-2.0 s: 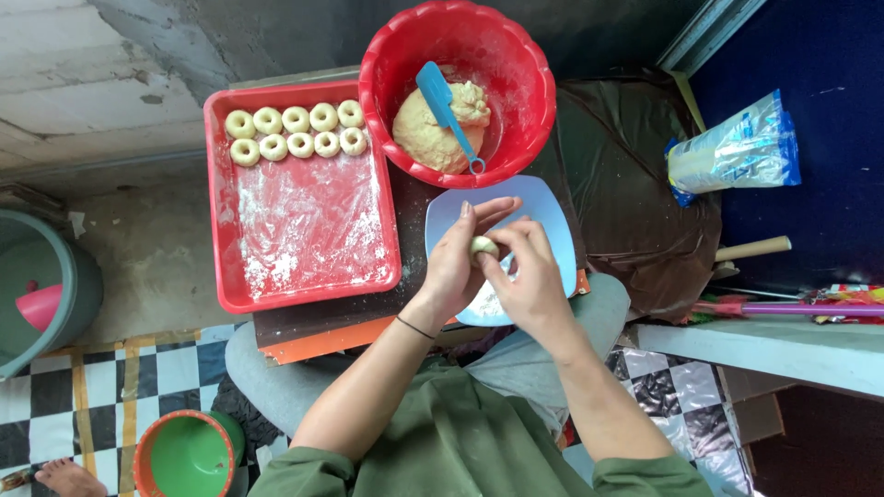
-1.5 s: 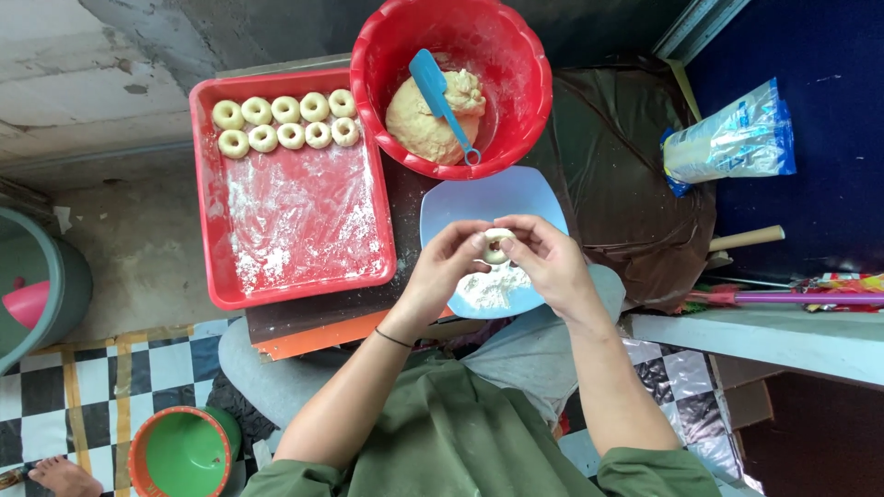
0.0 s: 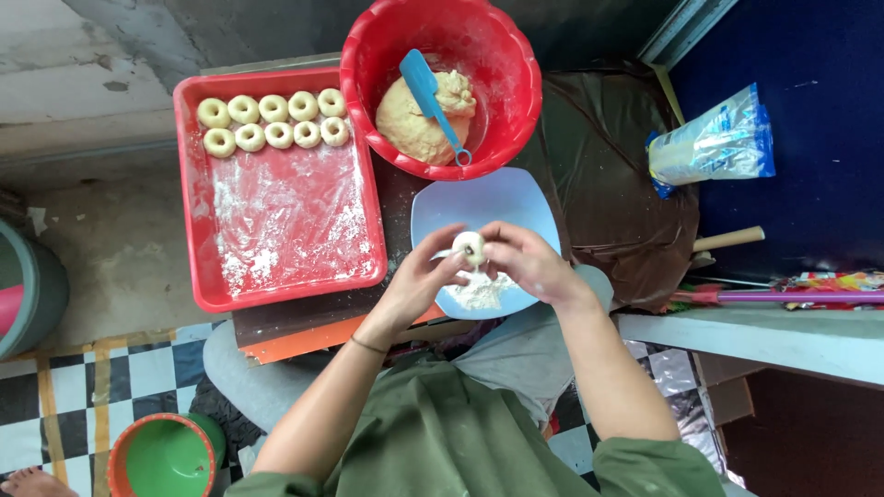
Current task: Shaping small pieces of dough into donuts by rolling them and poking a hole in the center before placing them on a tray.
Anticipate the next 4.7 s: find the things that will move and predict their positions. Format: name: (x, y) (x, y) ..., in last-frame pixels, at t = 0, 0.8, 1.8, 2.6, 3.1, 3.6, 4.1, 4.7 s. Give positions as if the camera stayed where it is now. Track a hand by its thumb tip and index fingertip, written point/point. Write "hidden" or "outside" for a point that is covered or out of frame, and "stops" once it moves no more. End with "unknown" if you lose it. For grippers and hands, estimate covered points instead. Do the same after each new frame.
small dough ring: (468, 250) (476, 245) (463, 236) (469, 243) (460, 240) (485, 242) (471, 244) (470, 250)
left hand: (463, 254)/(463, 227) (475, 249)/(476, 221) (449, 210)/(476, 223) (461, 214)/(485, 232) (438, 203)/(478, 204) (488, 248)/(483, 224) (456, 208)/(495, 204) (459, 212)/(499, 226)
right hand: (483, 249)/(475, 244) (482, 243)/(480, 221) (472, 280)/(458, 254) (472, 280)/(474, 276) (494, 246)/(491, 215) (489, 237)/(489, 222) (474, 246)/(477, 222) (483, 254)/(472, 225)

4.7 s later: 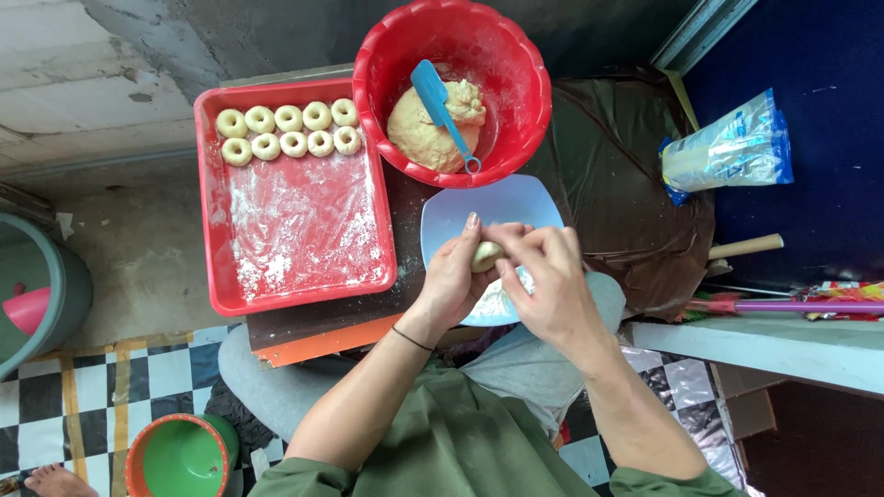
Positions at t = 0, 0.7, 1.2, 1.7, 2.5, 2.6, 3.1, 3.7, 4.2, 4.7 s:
small dough ring: (485, 255) (480, 243) (490, 246) (500, 250) (494, 242) (503, 226) (509, 240) (497, 245) (511, 252) (491, 255)
left hand: (474, 218)/(514, 232) (469, 212)/(497, 229) (495, 219)/(507, 231) (467, 204)/(522, 203) (490, 208)/(524, 209) (484, 210)/(515, 201) (494, 215)/(522, 220) (480, 207)/(517, 214) (512, 252)/(511, 235) (488, 222)/(515, 217)
right hand: (498, 259)/(487, 231) (481, 303)/(475, 243) (498, 276)/(496, 277) (493, 255)/(499, 235) (494, 296)/(490, 237) (502, 286)/(504, 226) (504, 276)/(501, 262) (529, 255)/(525, 226) (514, 257)/(512, 230) (502, 247)/(502, 222)

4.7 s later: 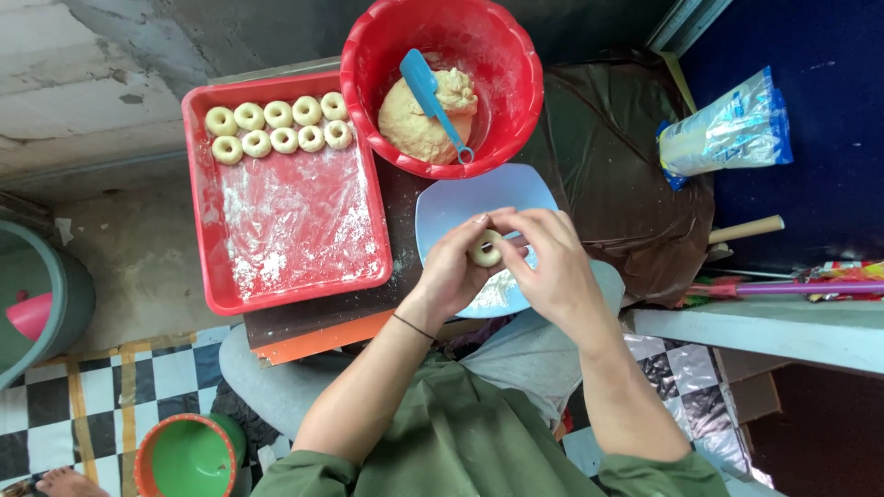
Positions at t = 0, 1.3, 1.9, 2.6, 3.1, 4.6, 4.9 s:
small dough ring: (485, 248) hidden (387, 257) (283, 175) (230, 182) stops
blue spatula: (430, 98) (430, 98) (430, 98) (430, 98) (430, 98) (539, 164) (489, 112)
large dough lump: (427, 116) (427, 116) (427, 116) (427, 116) (427, 116) (430, 128) (433, 135)
left hand: (481, 216)/(508, 210) (479, 208)/(494, 220) (383, 237)/(398, 212) (360, 293)/(352, 282) (360, 293)/(350, 288) (417, 106)/(408, 99) (421, 124)/(411, 101)
right hand: (495, 240)/(494, 215) (502, 272)/(494, 260) (409, 263)/(400, 256) (320, 198)/(304, 185) (264, 184)/(253, 186) (542, 196)/(536, 184) (496, 149)/(493, 142)

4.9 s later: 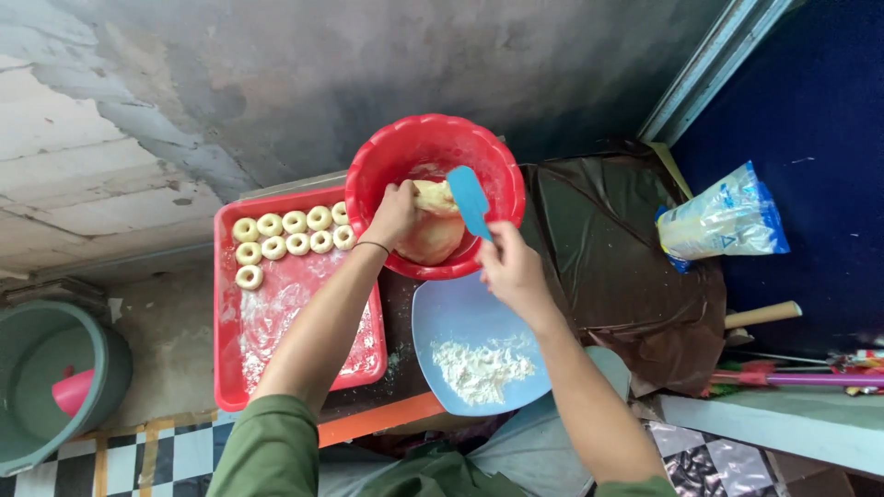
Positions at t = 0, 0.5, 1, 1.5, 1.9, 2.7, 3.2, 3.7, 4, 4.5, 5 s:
blue spatula: (474, 214) (433, 206) (431, 205) (430, 207) (421, 206) (426, 226) (435, 207) (439, 214) stops
small dough piece: hidden hidden hidden hidden hidden (385, 197) (355, 236) (320, 223) (390, 265) hidden hidden
left hand: (421, 211)/(412, 191) (423, 212)/(412, 197) (413, 206)/(414, 205) (408, 205)/(410, 206) (400, 199)/(400, 200) (386, 205)/(385, 175) (364, 230)/(368, 214) (312, 219)/(325, 197) (380, 257)/(400, 243) (432, 306)/(442, 266) (459, 382)/(466, 289)
right hand: (485, 242)/(482, 235) (441, 229)/(446, 235) (444, 229)/(445, 237) (441, 230)/(447, 232) (425, 233)/(431, 245) (417, 270)/(426, 258) (466, 251)/(469, 236) (359, 376)/(370, 365) (365, 387)/(376, 377) (492, 337)/(484, 327) (407, 450)/(419, 340)

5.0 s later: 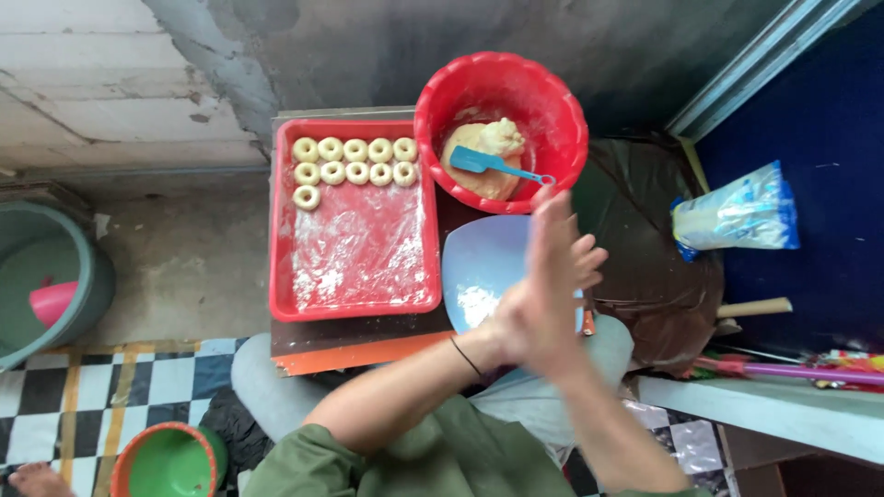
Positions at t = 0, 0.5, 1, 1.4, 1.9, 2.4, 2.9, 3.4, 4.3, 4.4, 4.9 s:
small dough piece: hidden hidden (529, 241) (544, 255) (537, 259) (538, 241) (527, 239) (527, 247) (553, 260) stops
left hand: (540, 290)/(551, 211) (530, 256)/(577, 244) (506, 204)/(556, 212) (549, 260)/(551, 239) (528, 260)/(526, 246) (518, 288)/(520, 275) (453, 326)/(450, 328) (470, 337)/(469, 340) (544, 265)/(544, 257) (543, 265)/(544, 257) (515, 128)/(524, 119)
right hand: (483, 347)/(503, 251) (547, 262)/(547, 206) (515, 260)/(540, 228) (560, 263)/(561, 247) (560, 256)/(560, 246) (544, 238)/(545, 227) (535, 285)/(522, 244) (526, 257)/(526, 238) (545, 267)/(557, 256) (548, 264)/(561, 255) (562, 272)/(570, 246)

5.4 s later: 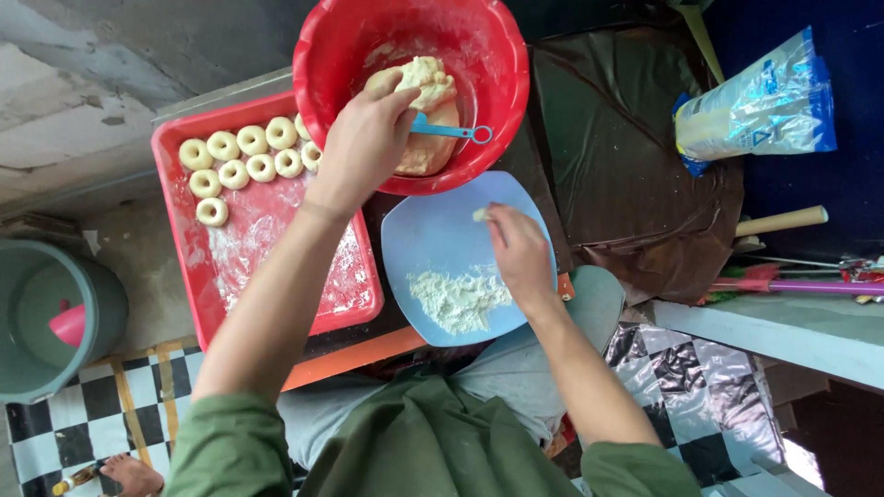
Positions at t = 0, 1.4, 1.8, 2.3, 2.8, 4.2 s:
left hand: (410, 115)/(415, 93) (427, 314)/(413, 302) (428, 319)/(406, 303) (433, 319)/(409, 299) (432, 318)/(415, 300) (433, 318)/(419, 301)
right hand: (489, 227)/(491, 212) (504, 255)/(476, 216) (513, 248)/(487, 227) (498, 235)/(473, 217) (491, 238)/(465, 210) (506, 259)/(481, 230)

